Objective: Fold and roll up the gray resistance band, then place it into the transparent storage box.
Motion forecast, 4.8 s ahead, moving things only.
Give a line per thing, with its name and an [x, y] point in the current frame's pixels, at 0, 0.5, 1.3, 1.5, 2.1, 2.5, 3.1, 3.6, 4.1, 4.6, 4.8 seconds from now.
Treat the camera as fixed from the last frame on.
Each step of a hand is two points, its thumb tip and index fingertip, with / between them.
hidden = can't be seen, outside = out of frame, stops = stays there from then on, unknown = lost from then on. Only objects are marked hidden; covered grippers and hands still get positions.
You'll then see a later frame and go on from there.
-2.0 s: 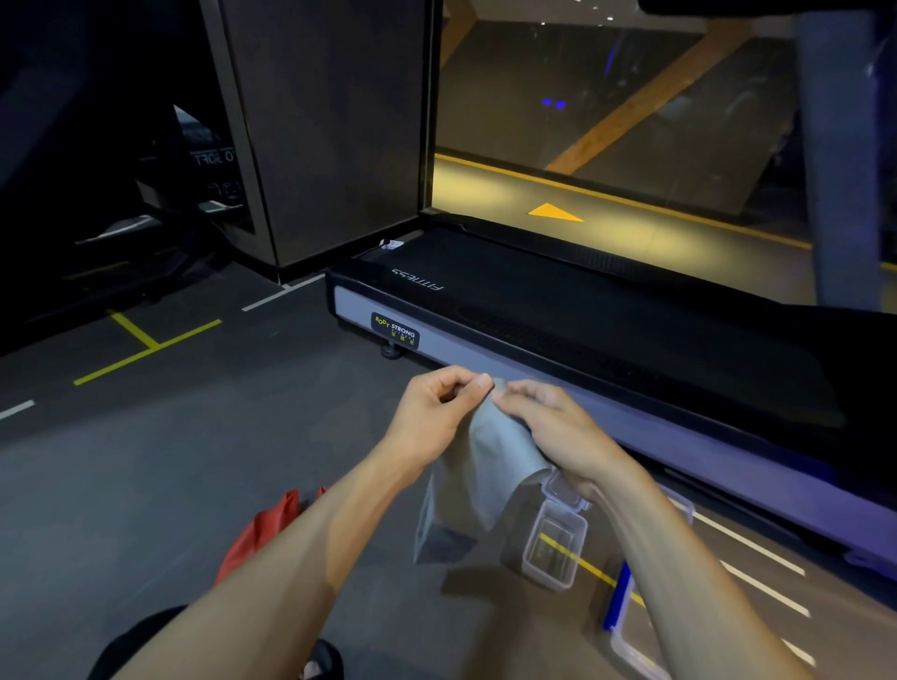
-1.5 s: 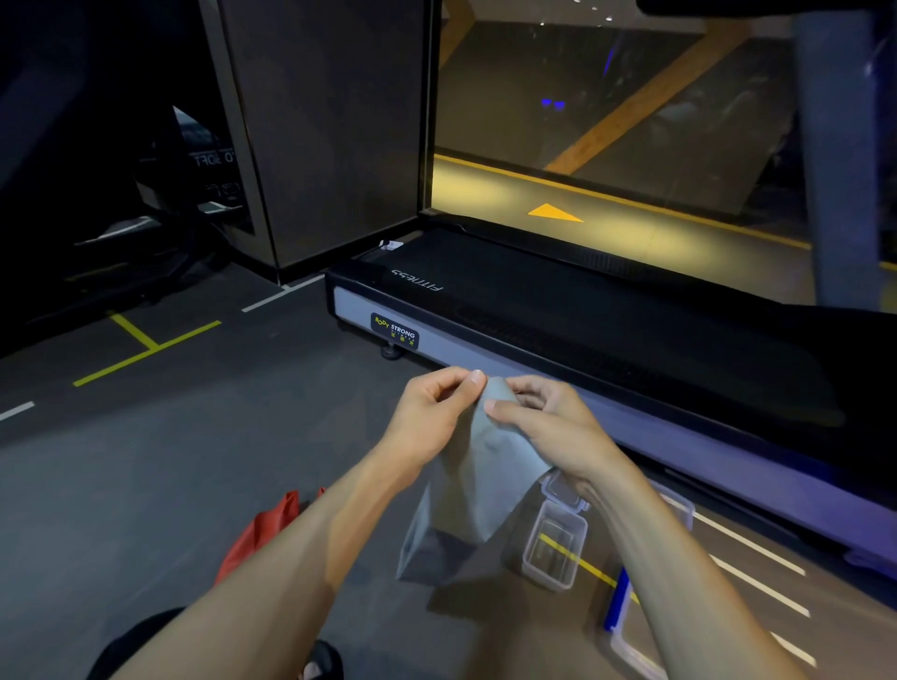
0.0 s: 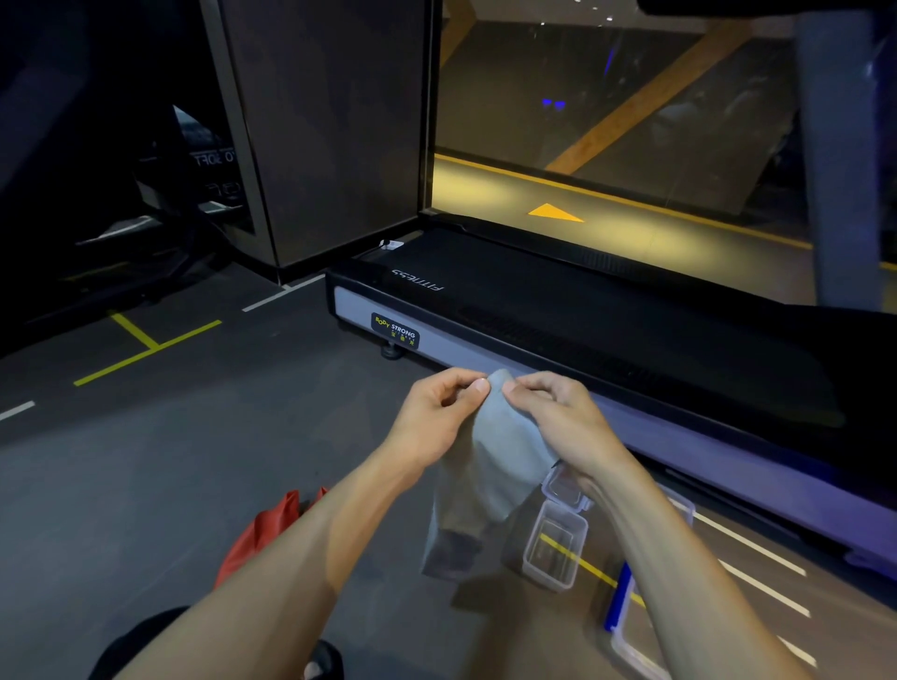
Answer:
gray resistance band: [491, 465] [484, 468] [514, 441] [517, 446] [501, 475] [510, 467] [492, 478] [516, 475] [500, 484] [508, 481] [510, 481]
left hand: [484, 383]/[495, 386] [488, 378]/[488, 395] [501, 385]/[502, 412] [500, 386]/[502, 412] [503, 387]/[486, 414] [500, 403]/[506, 428] [500, 400]/[487, 423] [502, 420]/[502, 447] [505, 408]/[489, 442] [504, 415]/[489, 435] [507, 419]/[500, 443]
right hand: [501, 382]/[501, 390] [508, 387]/[491, 402] [504, 390]/[526, 374] [513, 390]/[533, 380] [501, 397]/[506, 428] [514, 393]/[522, 400] [511, 393]/[497, 427] [509, 410]/[526, 430] [510, 408]/[520, 436] [492, 415]/[489, 438] [497, 416]/[504, 440]

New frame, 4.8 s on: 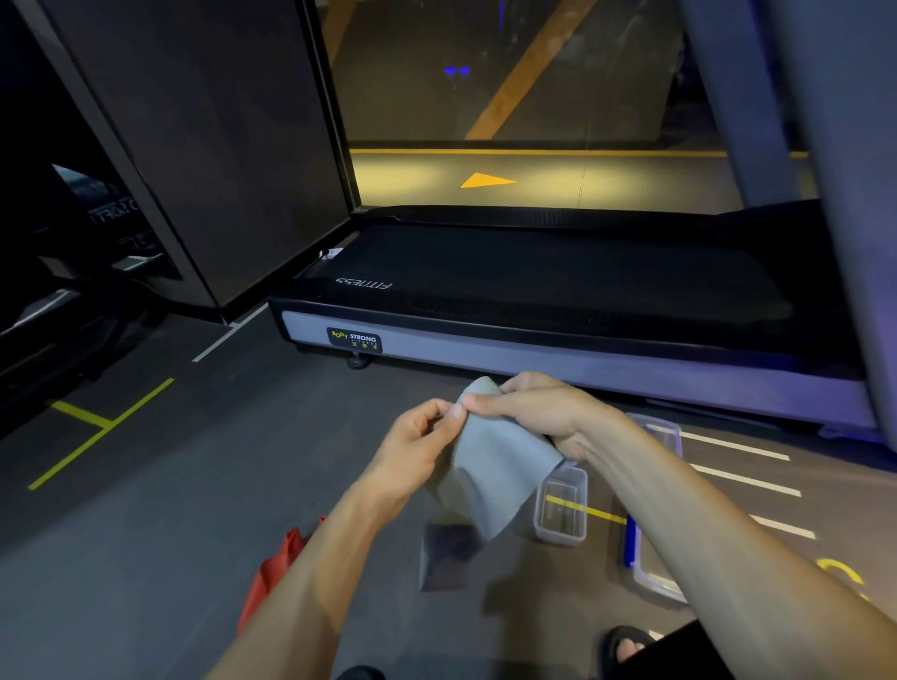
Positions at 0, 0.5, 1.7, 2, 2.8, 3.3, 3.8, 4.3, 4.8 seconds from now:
gray resistance band: [488, 465] [487, 455] [481, 460] [477, 465] [477, 463] [469, 465] [474, 455] [470, 469] [476, 454]
left hand: [469, 405]/[470, 430] [451, 404]/[460, 431] [448, 404]/[461, 438] [459, 403]/[447, 444] [451, 403]/[434, 449] [451, 397]/[444, 447] [454, 399]/[447, 444] [453, 399]/[426, 443] [448, 400]/[433, 444]
right hand: [458, 405]/[472, 426] [473, 387]/[478, 411] [474, 390]/[476, 408] [477, 394]/[468, 412] [474, 397]/[471, 411] [443, 400]/[459, 406] [458, 379]/[467, 414] [449, 399]/[449, 418] [452, 406]/[473, 404]

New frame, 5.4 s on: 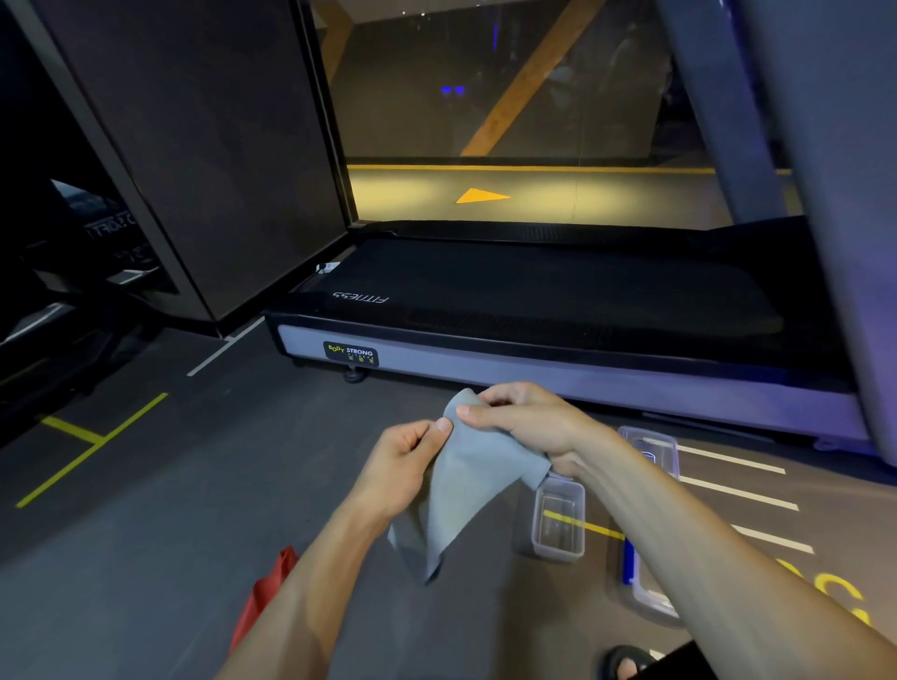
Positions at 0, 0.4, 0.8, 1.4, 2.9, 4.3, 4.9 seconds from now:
gray resistance band: [469, 474] [474, 462] [471, 463] [475, 459] [465, 453] [477, 450] [481, 456]
right hand: [458, 412]/[465, 420] [471, 399]/[460, 411] [471, 384]/[465, 411] [463, 396]/[461, 416] [459, 395]/[447, 423] [458, 407]/[458, 420] [468, 410]/[452, 427]

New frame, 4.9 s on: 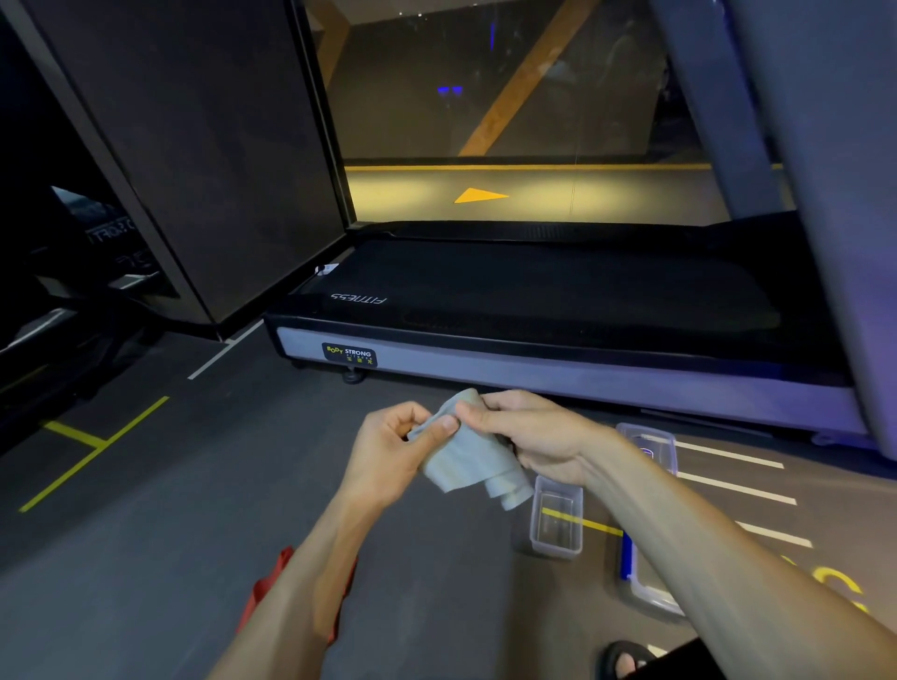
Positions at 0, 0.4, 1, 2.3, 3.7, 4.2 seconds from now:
gray resistance band: [471, 453] [487, 442] [564, 461] [658, 468] [646, 528] [651, 558]
left hand: [456, 417]/[433, 443] [453, 407]/[454, 418] [520, 415]/[514, 382] [611, 454]/[637, 420] [633, 539]/[634, 512] [611, 535]/[617, 521]
right hand: [457, 407]/[443, 425] [483, 390]/[468, 413] [519, 460]/[492, 419] [647, 442]/[625, 450] [635, 514]/[646, 530] [636, 509]/[636, 504]

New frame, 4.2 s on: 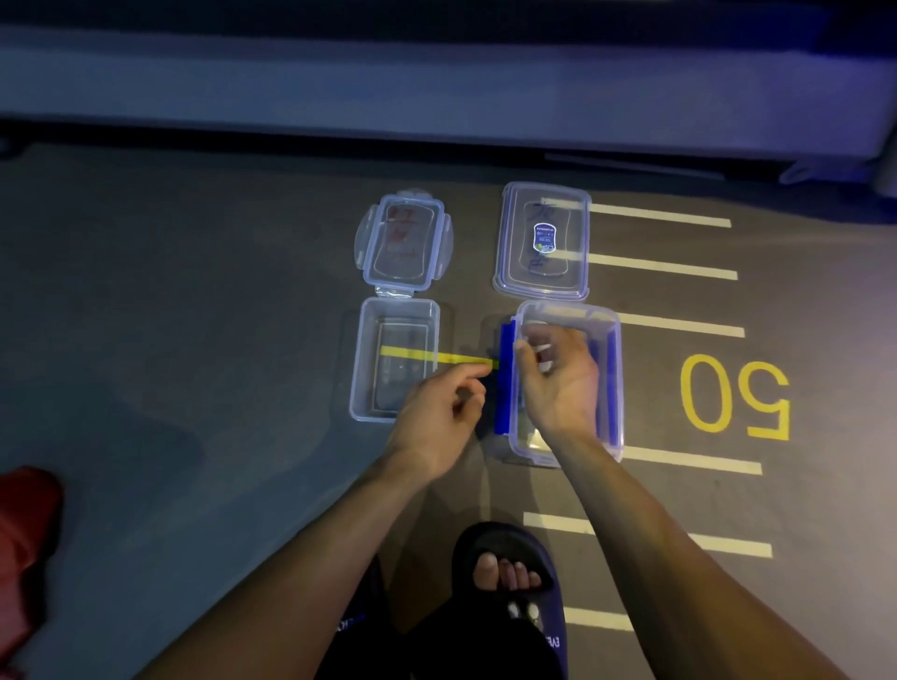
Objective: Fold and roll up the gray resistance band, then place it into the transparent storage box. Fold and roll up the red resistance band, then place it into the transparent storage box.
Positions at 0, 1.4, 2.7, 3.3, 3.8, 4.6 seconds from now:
red resistance band: [24, 540] [16, 615] [219, 554] [292, 408] [311, 371] [294, 395]
left hand: [477, 395]/[489, 367] [59, 539]/[37, 532] [58, 582]/[55, 579] [77, 503]/[56, 455] [79, 588]/[67, 580] outside
right hand: [522, 344]/[523, 335] [145, 470]/[140, 459] [155, 437]/[198, 400] [194, 393]/[193, 384] [197, 361]/[204, 340] [201, 403]/[197, 397]

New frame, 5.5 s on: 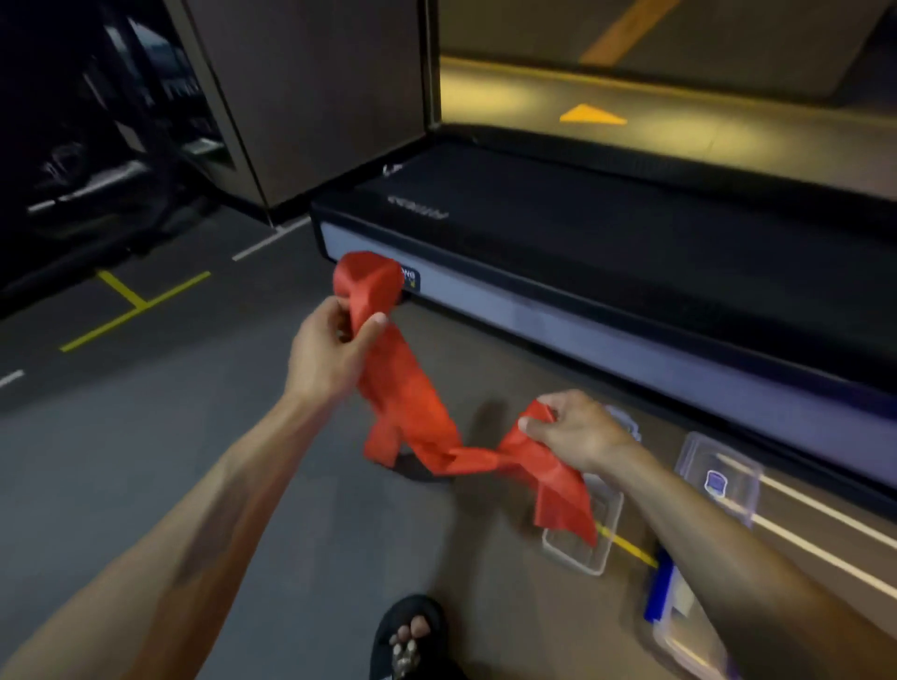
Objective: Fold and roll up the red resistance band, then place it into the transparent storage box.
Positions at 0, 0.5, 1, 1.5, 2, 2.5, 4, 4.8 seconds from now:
red resistance band: [442, 449] [436, 477] [442, 477] [321, 514] [304, 490] [324, 495] [419, 467] [448, 425]
left hand: [387, 319]/[374, 327] [408, 472]/[418, 438] [396, 375]/[426, 443] [342, 411]/[343, 418] [294, 384]/[318, 391] [316, 406]/[309, 401] [403, 490]/[407, 474] [436, 504]/[406, 510]
right hand: [522, 421]/[542, 439] [481, 370]/[476, 364] [455, 406]/[453, 394] [327, 439]/[351, 408] [351, 389]/[344, 410] [347, 394]/[341, 432] [475, 347]/[451, 367] [526, 341]/[515, 332]

